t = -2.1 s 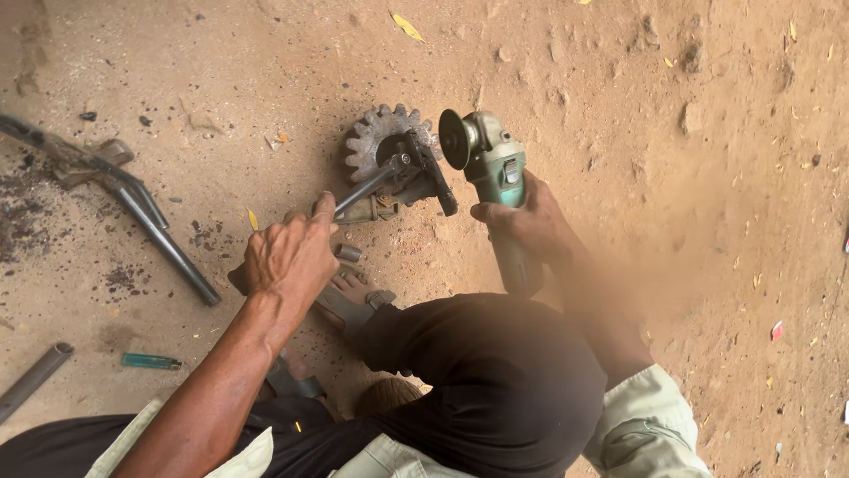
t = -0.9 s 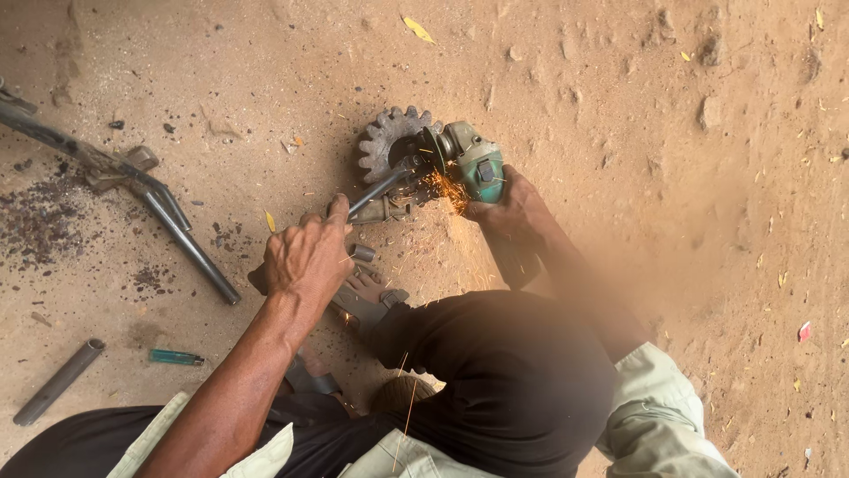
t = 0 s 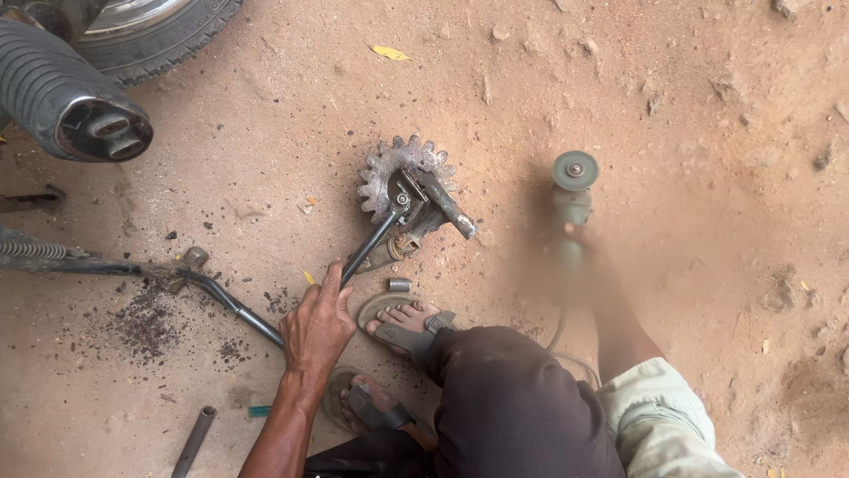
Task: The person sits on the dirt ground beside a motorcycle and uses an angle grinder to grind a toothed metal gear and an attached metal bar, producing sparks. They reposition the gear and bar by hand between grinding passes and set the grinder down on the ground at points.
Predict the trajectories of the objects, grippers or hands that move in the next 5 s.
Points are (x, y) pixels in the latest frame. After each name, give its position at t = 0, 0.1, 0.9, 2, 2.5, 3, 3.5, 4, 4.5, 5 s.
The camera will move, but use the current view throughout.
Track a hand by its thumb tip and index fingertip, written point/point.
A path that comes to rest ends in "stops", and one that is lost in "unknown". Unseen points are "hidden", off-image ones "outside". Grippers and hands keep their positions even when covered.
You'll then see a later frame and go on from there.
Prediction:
green angle grinder: (572, 219) (578, 221) (565, 248) stops
black kickstand bar with spring: (365, 250) (366, 249) (190, 371) hidden hidden hidden (330, 243) (332, 248) (327, 248) (326, 234)
T-shaped rusty metal bracket: (424, 223) (425, 224) (268, 304) hidden hidden hidden (385, 227) (377, 236) (372, 238) (368, 234)
steel-handled hammer: hidden hidden hidden hidden (588, 477) (575, 422) (559, 353) (539, 267) (543, 186) (778, 251)
left hand: (350, 294)/(339, 261) (350, 291)/(335, 261) (178, 431)/(147, 434) unknown
right hand: (558, 214)/(541, 215) (563, 210)/(549, 210) (471, 277)/(475, 250) (515, 446)/(515, 434) (543, 468)/(544, 463) outside (630, 409)/(617, 401) (579, 309)/(577, 308) (525, 220)/(536, 208) (518, 226)/(544, 223)

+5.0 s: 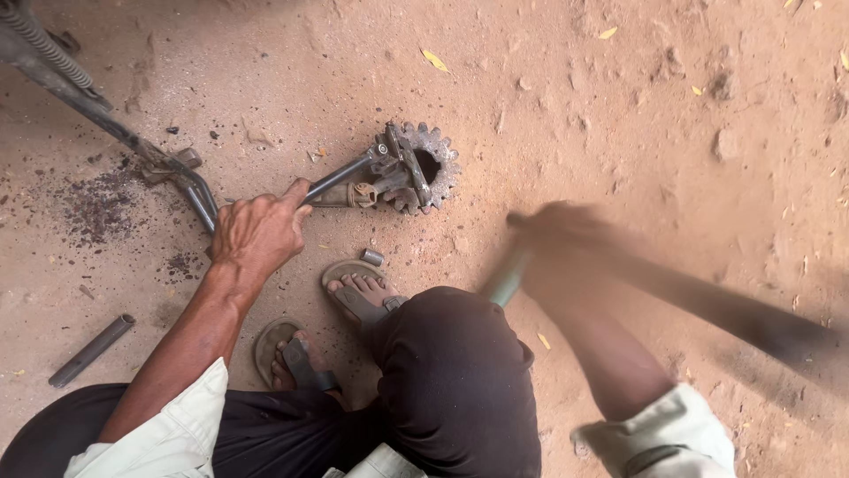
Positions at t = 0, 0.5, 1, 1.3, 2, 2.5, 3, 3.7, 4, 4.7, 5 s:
steel-handled hammer: (690, 295) outside (622, 86) (452, 218) (460, 203) (452, 216) (799, 198) (444, 190) (512, 151) (503, 160) (435, 173)
left hand: (303, 213)/(303, 193) (371, 181)/(369, 156) (307, 211)/(304, 187) (310, 226)/(304, 194) (318, 225)/(311, 191) (303, 219)/(297, 187) (302, 224)/(296, 196) (305, 214)/(295, 185) stops
right hand: (502, 227)/(522, 235) (607, 159)/(619, 154) (577, 153)/(580, 152) (463, 231)/(478, 214) (466, 212)/(483, 208) (469, 229)/(485, 228) (568, 143)/(609, 142) (457, 201)/(484, 194) (528, 192)/(533, 191) (499, 196)/(507, 195) (451, 192)/(464, 191)

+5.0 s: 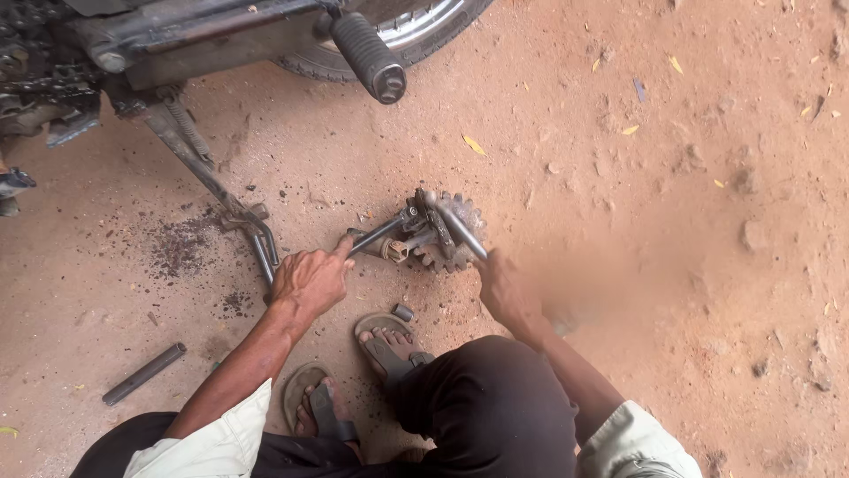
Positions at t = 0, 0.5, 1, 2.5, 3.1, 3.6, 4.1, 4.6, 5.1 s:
black kickstand bar with spring: (373, 236) (372, 233) (368, 239) (390, 251) (430, 278) (397, 285) (357, 262) (361, 276) (365, 279)
T-shaped rusty metal bracket: (406, 246) (408, 245) (409, 245) (428, 221) (461, 261) (488, 289) (581, 189) (509, 199) (509, 199)
steel-handled hammer: (468, 239) (469, 230) (639, 289) (503, 304) (503, 304) (503, 304) (503, 304) (490, 296) (476, 315)
left hand: (345, 262)/(344, 241) (347, 263)/(348, 236) (347, 268)/(345, 243) (382, 286)/(377, 287) (433, 312)/(421, 306) (380, 306)/(366, 298) (349, 291)/(333, 305) (365, 310)/(350, 329) (335, 296)/(325, 314)
right hand: (481, 258)/(493, 258) (475, 239)/(492, 245) (527, 245)/(538, 251) (433, 227)/(406, 250) (431, 286)/(436, 292) (516, 329)/(512, 317) (584, 231)/(588, 233) (471, 300)/(471, 296) (501, 376)/(502, 370)

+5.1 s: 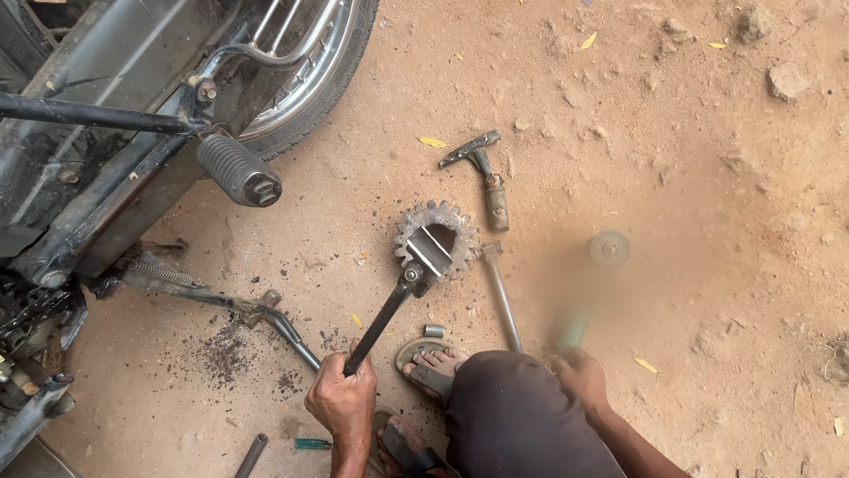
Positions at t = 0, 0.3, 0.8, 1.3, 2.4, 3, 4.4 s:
green angle grinder: (584, 305) (584, 300) (565, 312) (516, 320) (403, 296) (404, 288) (401, 289)
left hand: (358, 349)/(356, 370) (357, 352)/(354, 369) (378, 344)/(362, 364) (379, 350)/(365, 369) (375, 342)/(357, 360) stops
right hand: (552, 354)/(554, 346) (551, 306)/(561, 307) (586, 319)/(580, 312) (570, 346)/(561, 336) (513, 300)/(512, 249) (509, 289)/(510, 241) (510, 285)/(502, 238)

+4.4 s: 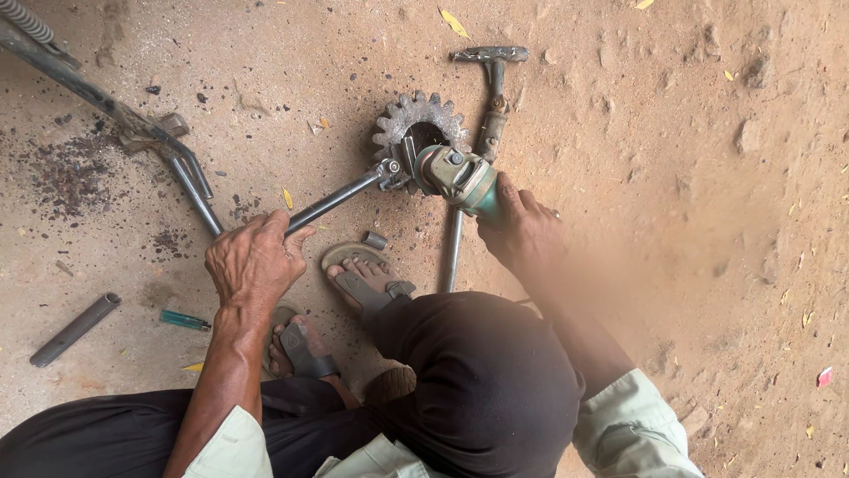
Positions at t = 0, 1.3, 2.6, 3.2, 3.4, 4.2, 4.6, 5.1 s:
green angle grinder: (482, 193) (479, 215) (475, 181) (482, 223) (480, 216) (479, 178) (490, 218) (479, 211)
black kickstand bar with spring: (332, 202) (341, 205) (350, 199) (368, 204) (365, 209) (367, 203) (371, 206) (375, 207)
left hand: (304, 229)/(281, 239) (316, 232)/(295, 242) (309, 224)/(299, 217) (332, 239)/(326, 208) (335, 256)/(328, 214) (325, 245)/(332, 209) (330, 250)/(332, 215) (334, 253)/(338, 215)
right hand: (482, 223)/(500, 172) (474, 240)/(466, 215) (464, 213)/(467, 174) (483, 252)/(506, 206) (479, 246)/(502, 201) (484, 212)/(498, 160) (490, 241)/(512, 200) (489, 234)/(500, 195)

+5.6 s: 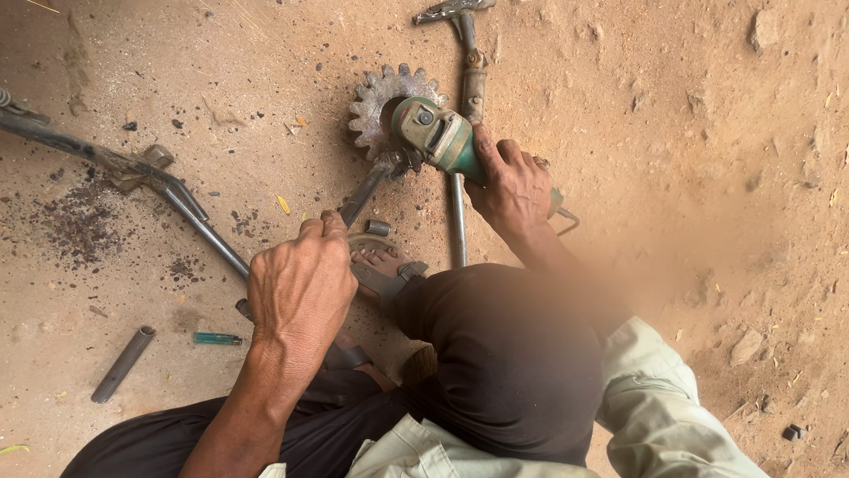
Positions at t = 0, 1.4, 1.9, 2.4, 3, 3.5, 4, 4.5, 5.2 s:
green angle grinder: (460, 147) (486, 213) (461, 139) (448, 141) (438, 131) (422, 113) (430, 121) (428, 101) (559, 225)
black kickstand bar with spring: (359, 198) (323, 203) (314, 205) (300, 192) (302, 192) (302, 189) (307, 184) (307, 185) (246, 147)
left hand: (331, 250)/(323, 215) (299, 222)/(315, 234) (288, 229)/(303, 246) (266, 207)/(271, 225) (264, 213)/(273, 231) (263, 208)/(267, 230) (266, 204)/(268, 230) (273, 203)/(265, 234) (270, 198)/(242, 201)
right hand: (468, 184)/(477, 122) (474, 244)/(484, 210) (455, 172)/(484, 116) (448, 176)/(462, 116) (435, 168)/(452, 106) (418, 149)/(438, 82) (420, 159)/(443, 91) (416, 133)/(448, 62) (567, 205)/(549, 205)

